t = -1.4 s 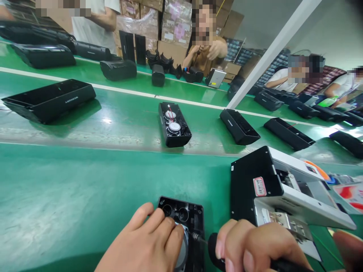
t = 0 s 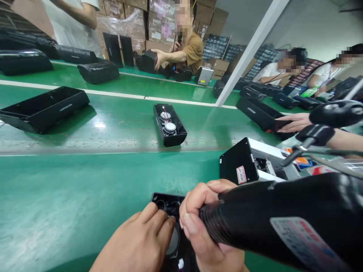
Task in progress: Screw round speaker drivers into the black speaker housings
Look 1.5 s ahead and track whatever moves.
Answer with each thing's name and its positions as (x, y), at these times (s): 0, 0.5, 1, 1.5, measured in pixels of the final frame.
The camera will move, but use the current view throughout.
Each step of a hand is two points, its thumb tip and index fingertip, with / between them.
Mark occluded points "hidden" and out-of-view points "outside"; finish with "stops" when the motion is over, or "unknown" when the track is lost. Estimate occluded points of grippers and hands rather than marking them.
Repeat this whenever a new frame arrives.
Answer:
black speaker housing with round drivers: (172, 233) (162, 226) (181, 226) (181, 228)
left hand: (162, 231)/(174, 230) (156, 233)/(172, 215) (172, 232)/(185, 217) (172, 236)/(185, 220)

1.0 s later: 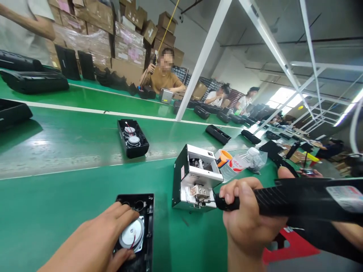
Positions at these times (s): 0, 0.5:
black electric screwdriver: (289, 199) (276, 197)
right hand: (240, 179)/(283, 166) (223, 183)/(251, 167)

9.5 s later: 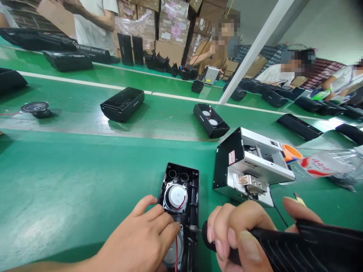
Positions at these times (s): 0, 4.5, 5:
black electric screwdriver: (289, 249) hidden outside
black speaker housing with round drivers: (178, 218) (185, 196) (165, 210)
left hand: (169, 257)/(179, 236) (187, 215)/(216, 213) (171, 177)/(170, 186)

